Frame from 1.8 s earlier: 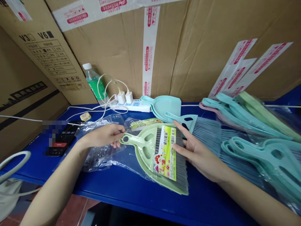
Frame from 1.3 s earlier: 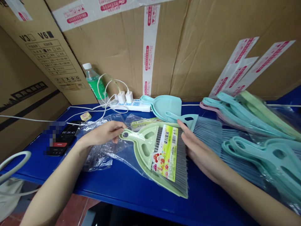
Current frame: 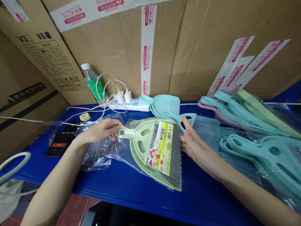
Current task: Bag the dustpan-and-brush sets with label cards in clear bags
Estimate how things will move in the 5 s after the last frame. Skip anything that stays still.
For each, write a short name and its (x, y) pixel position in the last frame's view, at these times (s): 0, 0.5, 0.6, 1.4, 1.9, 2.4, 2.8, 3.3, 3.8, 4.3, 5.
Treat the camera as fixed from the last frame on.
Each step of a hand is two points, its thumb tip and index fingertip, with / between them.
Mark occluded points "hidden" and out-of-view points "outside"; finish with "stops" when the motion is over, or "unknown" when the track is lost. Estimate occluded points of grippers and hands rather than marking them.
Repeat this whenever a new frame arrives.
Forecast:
green dustpan-and-brush set with label card in clear bag: (151, 149) (149, 149) (150, 149) (149, 148) (150, 142) (147, 137) (148, 149) (150, 156) (152, 165) (150, 170) (149, 171)
left hand: (122, 129)/(122, 133) (122, 129)/(121, 135) (122, 130)/(123, 135) (121, 128)/(121, 135) (122, 127)/(121, 134) (120, 126)/(117, 133) (123, 129)/(120, 136) (125, 132)/(122, 139) (127, 138)/(123, 144) (132, 129)/(131, 137) (135, 129)/(134, 127)
right hand: (181, 128)/(181, 117) (173, 135)/(177, 115) (173, 136)/(176, 116) (172, 136)/(175, 118) (174, 135)/(176, 119) (177, 132)/(178, 118) (176, 134)/(182, 112) (176, 128)/(163, 128) (169, 137)/(164, 135) (169, 135)/(166, 140) (166, 140)/(160, 138)

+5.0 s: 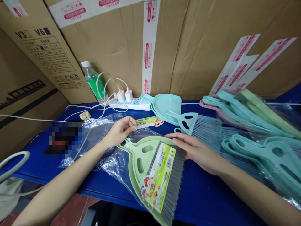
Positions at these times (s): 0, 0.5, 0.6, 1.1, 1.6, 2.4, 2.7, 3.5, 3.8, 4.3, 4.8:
green dustpan-and-brush set with label card in clear bag: (150, 171) (151, 171) (151, 171) (152, 169) (160, 147) (160, 147) (159, 147) (153, 149) (148, 150) (144, 158) (140, 161)
left hand: (136, 128)/(135, 127) (134, 127)/(134, 125) (133, 126)/(133, 124) (131, 138)/(132, 140) (133, 135)/(131, 138) (129, 137)/(124, 134) (129, 139)/(123, 136) (124, 140)/(119, 135) (121, 139)/(117, 135) (119, 136)/(120, 140) (122, 125)/(125, 126)
right hand: (168, 140)/(161, 138) (167, 140)/(160, 139) (168, 140)/(160, 139) (171, 135)/(164, 133) (168, 144)/(164, 125) (168, 146)/(171, 122) (173, 133)/(165, 127) (173, 135)/(169, 137) (178, 136)/(172, 134) (176, 141)/(171, 128) (178, 143)/(166, 138)

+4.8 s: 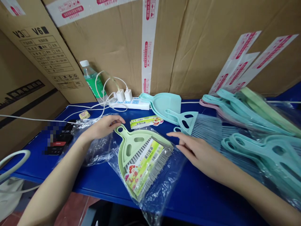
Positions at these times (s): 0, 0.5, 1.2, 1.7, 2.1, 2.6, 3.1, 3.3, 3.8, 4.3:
green dustpan-and-brush set with label card in clear bag: (140, 160) (141, 158) (143, 148) (144, 146) (145, 145) (146, 144) (146, 144) (146, 144) (149, 141) (149, 140)
left hand: (121, 124)/(125, 126) (123, 125)/(120, 124) (131, 132)/(135, 121) (132, 129)/(137, 125) (139, 170)/(136, 164) (134, 165)/(134, 167) (134, 169)/(136, 167) (134, 167)/(134, 167) (136, 160)/(137, 163) (138, 158)/(136, 164)
right hand: (177, 142)/(165, 137) (174, 151)/(165, 152) (172, 161)/(171, 163) (171, 158)/(172, 164) (170, 157)/(173, 165) (169, 165)/(171, 163) (169, 163)/(171, 164) (168, 166)/(171, 165) (166, 163)/(173, 163) (163, 160)/(164, 163)

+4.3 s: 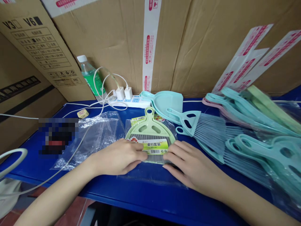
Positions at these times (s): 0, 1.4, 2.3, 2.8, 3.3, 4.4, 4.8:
left hand: (139, 160)/(137, 166) (147, 161)/(150, 165) (149, 157)/(155, 157) (148, 157)/(144, 160) (152, 158)/(145, 160) (122, 157)/(126, 166) (125, 160)/(129, 165)
right hand: (165, 162)/(166, 165) (173, 153)/(160, 152) (174, 156)/(160, 153) (168, 159)/(159, 156) (170, 155)/(160, 154) (176, 162)/(169, 169) (174, 164)/(171, 169)

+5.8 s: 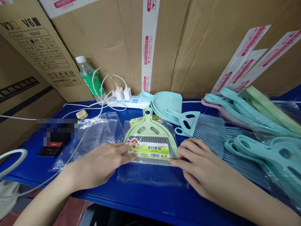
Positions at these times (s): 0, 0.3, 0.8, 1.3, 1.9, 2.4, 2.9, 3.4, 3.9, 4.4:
left hand: (115, 160)/(138, 159) (122, 166)/(136, 157) (127, 173)/(136, 159) (128, 172)/(134, 161) (132, 149)/(131, 155) (127, 148)/(130, 146) (122, 147)/(128, 144) (122, 145)/(127, 143) (121, 143)/(127, 142) (141, 160)/(149, 151)
right hand: (179, 164)/(170, 165) (186, 167)/(171, 165) (180, 170)/(172, 170) (177, 163)/(176, 174) (174, 153)/(182, 166) (175, 150)/(165, 146) (169, 153)/(153, 152) (162, 154)/(148, 150) (158, 157)/(150, 150) (152, 158)/(148, 149)

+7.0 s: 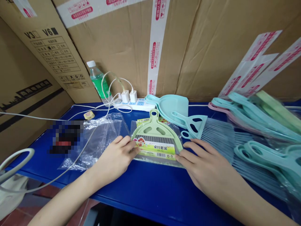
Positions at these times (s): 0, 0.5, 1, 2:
left hand: (132, 150)/(137, 151) (133, 150)/(132, 154) (136, 157)/(150, 150) (126, 150)/(129, 155)
right hand: (186, 157)/(175, 160) (183, 157)/(175, 161) (162, 166)/(156, 152) (180, 156)/(180, 164)

